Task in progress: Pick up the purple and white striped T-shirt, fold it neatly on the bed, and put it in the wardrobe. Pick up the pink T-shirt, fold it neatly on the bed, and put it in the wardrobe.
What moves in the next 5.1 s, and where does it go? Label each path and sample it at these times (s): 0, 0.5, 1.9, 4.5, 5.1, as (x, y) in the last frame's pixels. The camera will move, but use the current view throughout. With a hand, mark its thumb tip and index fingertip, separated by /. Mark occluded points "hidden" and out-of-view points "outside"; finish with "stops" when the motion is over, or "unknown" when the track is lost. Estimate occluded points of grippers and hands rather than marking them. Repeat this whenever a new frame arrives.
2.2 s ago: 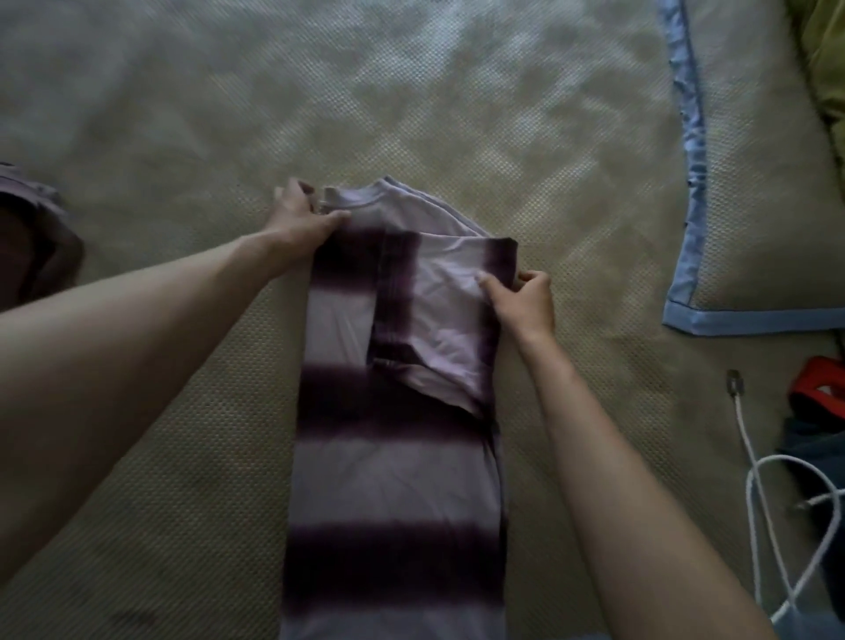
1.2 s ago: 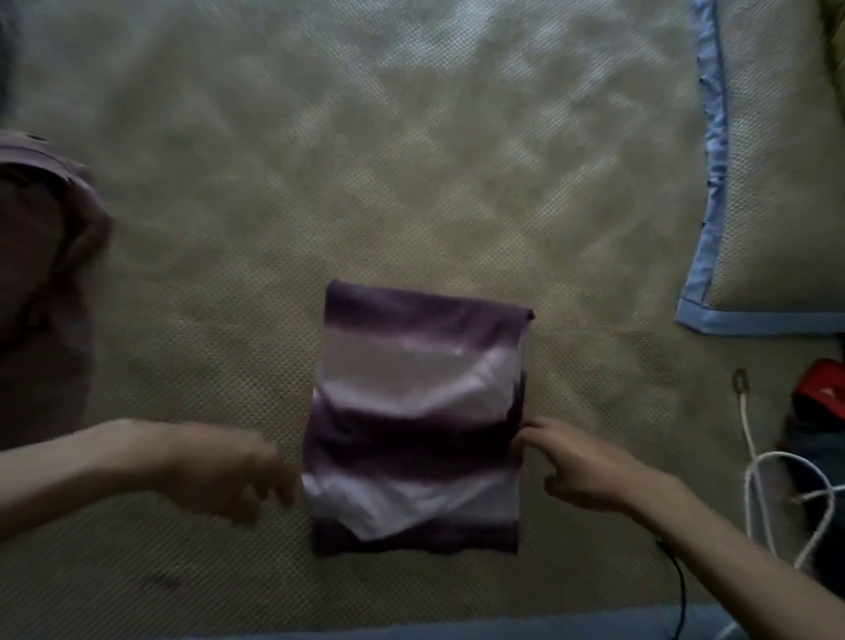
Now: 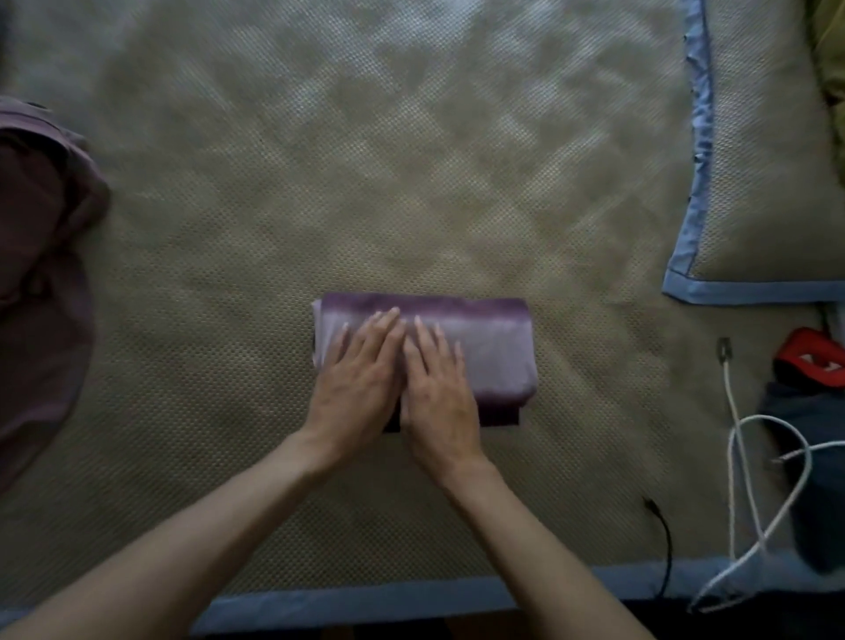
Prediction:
left hand: (390, 373)/(391, 330) (364, 331)/(345, 285) unknown
right hand: (411, 385)/(411, 337) (488, 334)/(529, 310) unknown

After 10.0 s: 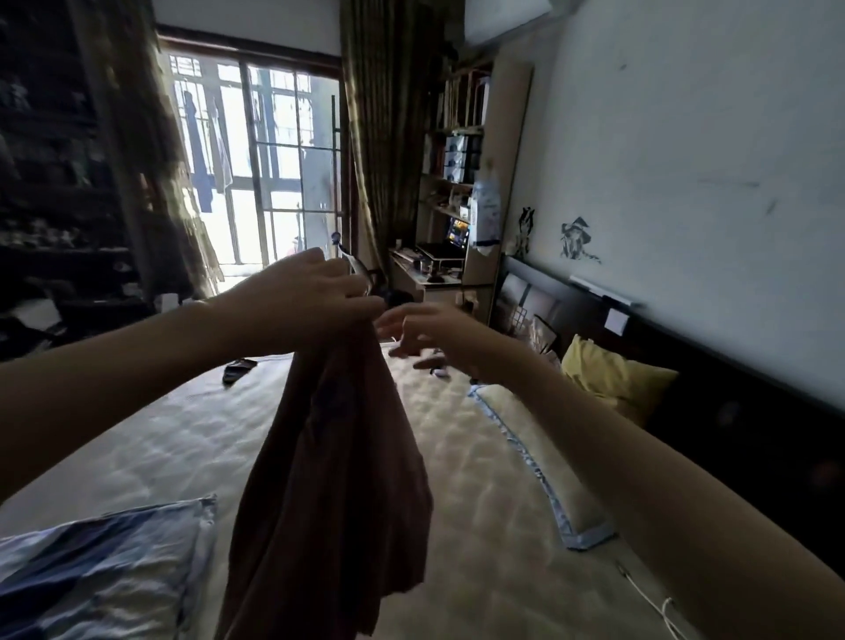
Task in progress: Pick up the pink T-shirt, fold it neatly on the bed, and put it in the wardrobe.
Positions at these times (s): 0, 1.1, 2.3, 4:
pink T-shirt with blue star: (337, 482) (296, 491) (267, 509) (420, 559)
left hand: (333, 311)/(373, 303) (279, 327)/(252, 332) (260, 325)/(227, 348) (301, 384)/(249, 394)
right hand: (398, 333)/(376, 329) (418, 359)/(421, 360) (339, 389)/(338, 417) (542, 377)/(542, 377)

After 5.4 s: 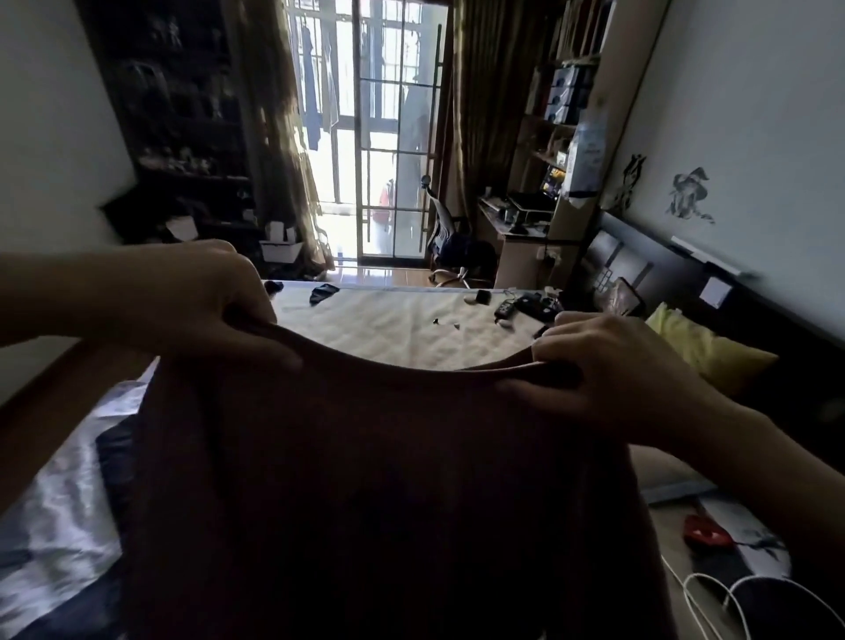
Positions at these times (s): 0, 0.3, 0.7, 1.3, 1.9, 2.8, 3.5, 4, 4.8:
pink T-shirt with blue star: (389, 528) (370, 503) (367, 479) (369, 471) (371, 503) (373, 511) stops
left hand: (291, 366)/(261, 363) (334, 368)/(289, 370) (343, 391)/(316, 398) (343, 406)/(324, 401) (322, 440)/(303, 435) (293, 444)/(281, 435) (431, 517)/(436, 496) (433, 523)/(436, 497) (434, 525)/(436, 497)
right hand: (506, 380)/(535, 389) (448, 391)/(477, 401) (421, 412)/(439, 416) (412, 409)/(421, 411) (413, 442)/(436, 429) (446, 449)/(458, 458) (476, 466)/(478, 468) (494, 462)/(501, 446) (502, 465)/(499, 451)

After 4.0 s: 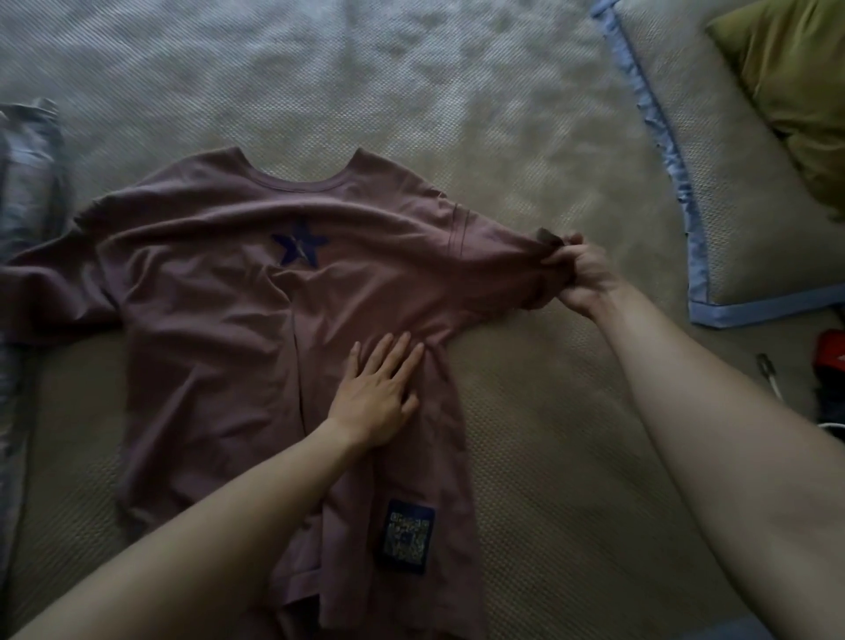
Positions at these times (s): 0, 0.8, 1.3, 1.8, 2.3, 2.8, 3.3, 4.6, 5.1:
pink T-shirt with blue star: (297, 389) (300, 384) (299, 384) (300, 381) (294, 388) (294, 401) (282, 400) (274, 444) (277, 461)
left hand: (416, 389)/(420, 339) (418, 391)/(419, 339) (418, 393)/(419, 341) (419, 393)/(420, 339) (419, 392)/(420, 340) (326, 422)/(322, 370) outside/(146, 610) outside outside
right hand: (541, 272)/(563, 240) (550, 272)/(550, 245) (529, 246)/(527, 256) (560, 217)/(548, 230) (528, 294)/(555, 274) (494, 354)/(509, 375) (424, 568)/(465, 529) outside/(526, 624) outside

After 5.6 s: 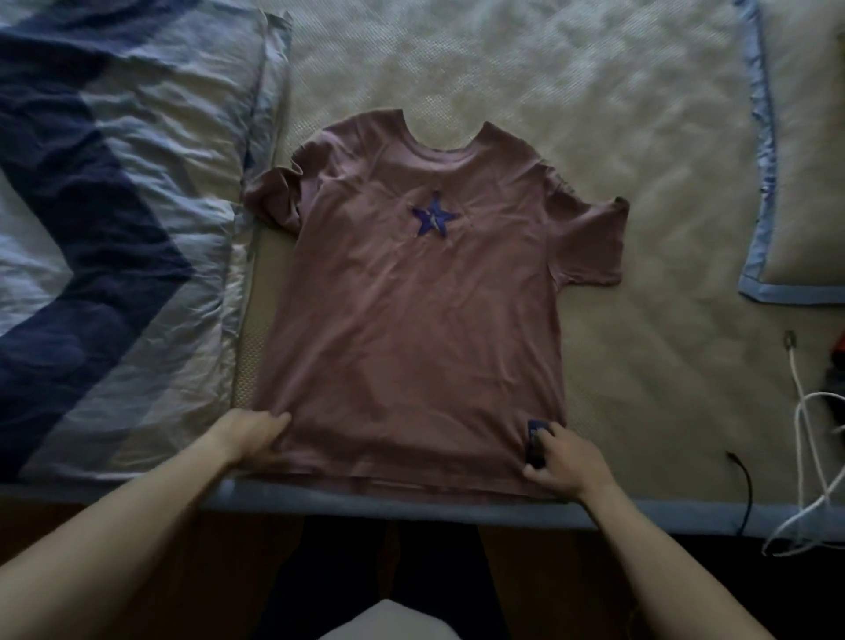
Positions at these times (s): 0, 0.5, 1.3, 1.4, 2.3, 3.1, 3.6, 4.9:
pink T-shirt with blue star: (422, 314) (420, 320) (410, 266) (409, 262) (388, 260) (390, 262) (391, 269) (424, 317)
left hand: (288, 448)/(288, 406) (287, 224)/(261, 204) (278, 171)/(267, 174) (263, 163)/(254, 172) (229, 209)/(231, 204) (247, 214)/(244, 202) (213, 231)/(215, 227) (292, 418)/(288, 415)
right hand: (521, 466)/(538, 444) (520, 282)/(529, 285) (314, 144)/(318, 168) (285, 137)/(290, 153) (243, 140)/(248, 146) (220, 148)/(223, 145) (213, 146)/(214, 138) (478, 406)/(512, 421)

